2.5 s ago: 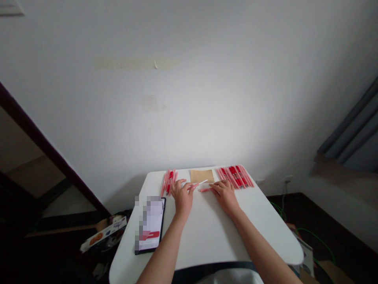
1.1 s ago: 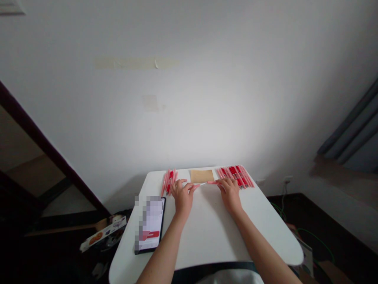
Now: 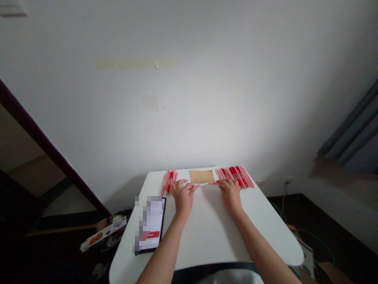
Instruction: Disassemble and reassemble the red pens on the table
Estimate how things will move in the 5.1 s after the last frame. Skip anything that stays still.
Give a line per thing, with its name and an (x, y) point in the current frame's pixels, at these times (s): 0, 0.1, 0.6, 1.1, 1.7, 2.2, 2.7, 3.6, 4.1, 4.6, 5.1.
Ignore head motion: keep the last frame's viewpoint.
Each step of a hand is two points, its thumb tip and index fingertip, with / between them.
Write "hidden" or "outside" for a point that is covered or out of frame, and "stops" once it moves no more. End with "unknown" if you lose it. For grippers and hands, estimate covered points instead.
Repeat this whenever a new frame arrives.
pink-red pen: (211, 183) (211, 184) (205, 188) stops
right hand: (221, 185)/(217, 182) (220, 185)/(216, 183) (216, 187)/(212, 184) stops

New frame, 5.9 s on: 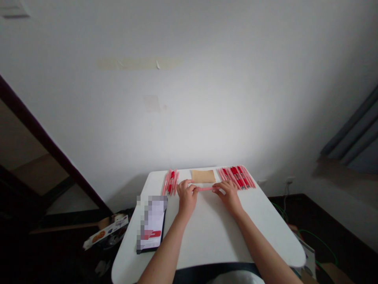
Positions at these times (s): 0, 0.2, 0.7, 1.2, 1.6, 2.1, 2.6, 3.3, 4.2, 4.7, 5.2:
pink-red pen: (206, 189) (206, 189) (207, 190) (207, 189) (207, 188) (207, 189) (211, 187) (225, 185) (228, 188) stops
left hand: (198, 188)/(198, 190) (198, 189)/(199, 190) (199, 190)/(199, 190) (200, 189)/(199, 191) (200, 189)/(200, 190) (199, 189)/(200, 192) (199, 188)/(199, 187) (206, 194)/(206, 191) (205, 198)/(205, 193) stops
right hand: (213, 189)/(213, 188) (214, 188)/(213, 188) (215, 188)/(214, 191) (214, 189)/(214, 189) (214, 188)/(214, 187) (214, 188)/(214, 188) (215, 187)/(217, 187) (232, 177)/(227, 177) (241, 177)/(236, 184) stops

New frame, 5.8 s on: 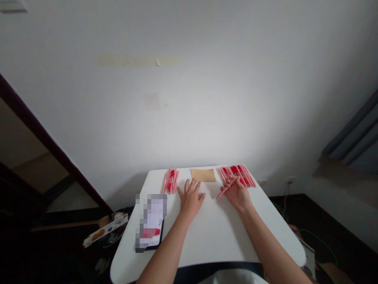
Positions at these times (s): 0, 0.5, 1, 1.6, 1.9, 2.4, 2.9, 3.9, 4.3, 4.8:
pink-red pen: (227, 188) (228, 186) (232, 180) (228, 183) (224, 184) (219, 179) stops
brown paper piece: (203, 175) (206, 180) (207, 182) (210, 187) (209, 189) stops
right hand: (237, 175)/(232, 177) (235, 175)/(229, 175) (232, 177)/(233, 180) (219, 184)/(221, 184) (215, 185)/(214, 187) (210, 181)/(210, 183) stops

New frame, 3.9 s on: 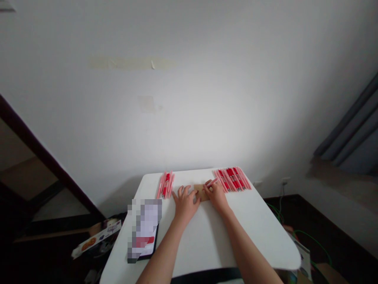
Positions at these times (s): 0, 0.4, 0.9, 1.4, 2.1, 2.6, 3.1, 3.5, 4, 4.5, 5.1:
pink-red pen: (211, 183) (213, 183) (214, 183) (214, 183) (223, 182) (222, 185) (228, 187) (228, 188) (227, 186) (225, 180) (239, 179)
brown paper piece: (202, 192) (202, 192) (202, 192) (202, 192) (203, 190) (201, 189) (200, 189) (199, 188) (197, 185) (195, 183) (195, 181)
right hand: (205, 185)/(205, 189) (206, 185)/(206, 188) (207, 184)/(207, 189) (207, 184)/(208, 189) (217, 182)/(212, 185) (235, 178)/(222, 185) (243, 181)/(232, 190) (243, 181)/(233, 192) (240, 179)/(227, 183) (224, 182)/(223, 181) (231, 181)/(231, 178)

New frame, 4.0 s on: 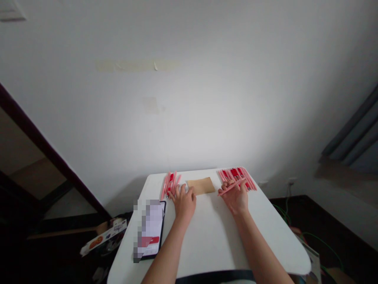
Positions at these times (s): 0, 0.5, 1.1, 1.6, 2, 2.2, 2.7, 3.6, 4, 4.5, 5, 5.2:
pink-red pen: (232, 186) (230, 180) (244, 179) hidden hidden hidden hidden hidden hidden hidden hidden hidden
pink-red pen: (177, 182) (177, 182) (177, 182) (177, 182) (177, 182) (177, 182) (177, 182) (182, 182) (184, 182) (194, 184) (202, 191) (203, 191)
left hand: (193, 195)/(194, 189) (193, 193)/(193, 188) (193, 193)/(193, 187) (194, 192)/(192, 185) (194, 192)/(191, 184) (194, 193)/(191, 185) (195, 193)/(191, 184) (180, 191)/(179, 188) (180, 189)/(180, 189) (189, 189)/(189, 190) (194, 194)/(195, 193) (195, 193)/(196, 192)
right hand: (245, 179)/(232, 184) (228, 182)/(228, 181) (236, 182)/(236, 178) (234, 182)/(232, 180) (232, 184)/(231, 181) (227, 186)/(225, 182) (211, 194)/(208, 183) (210, 194)/(208, 185) (210, 195)/(208, 186) (211, 194)/(208, 183) (212, 192)/(209, 184) (213, 191)/(209, 189)

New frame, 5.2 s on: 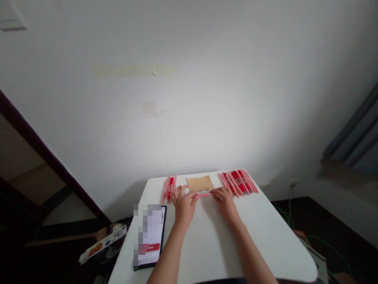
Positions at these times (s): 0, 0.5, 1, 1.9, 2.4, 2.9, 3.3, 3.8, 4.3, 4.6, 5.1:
left hand: (196, 197)/(196, 195) (194, 195)/(194, 192) (195, 195)/(196, 195) (196, 195)/(197, 194) (192, 197)/(196, 198) (197, 196)/(197, 194) (195, 196)/(197, 197) (196, 195)/(196, 194) (197, 196)/(195, 188) (195, 194)/(195, 193) (196, 194)/(194, 188)
right hand: (214, 194)/(209, 193) (218, 191)/(215, 188) (218, 192)/(215, 192) (219, 191)/(216, 190) (219, 192)/(216, 191) (221, 191)/(218, 191) (221, 191)/(218, 190) (221, 192)/(218, 190) (218, 191)/(215, 190) stops

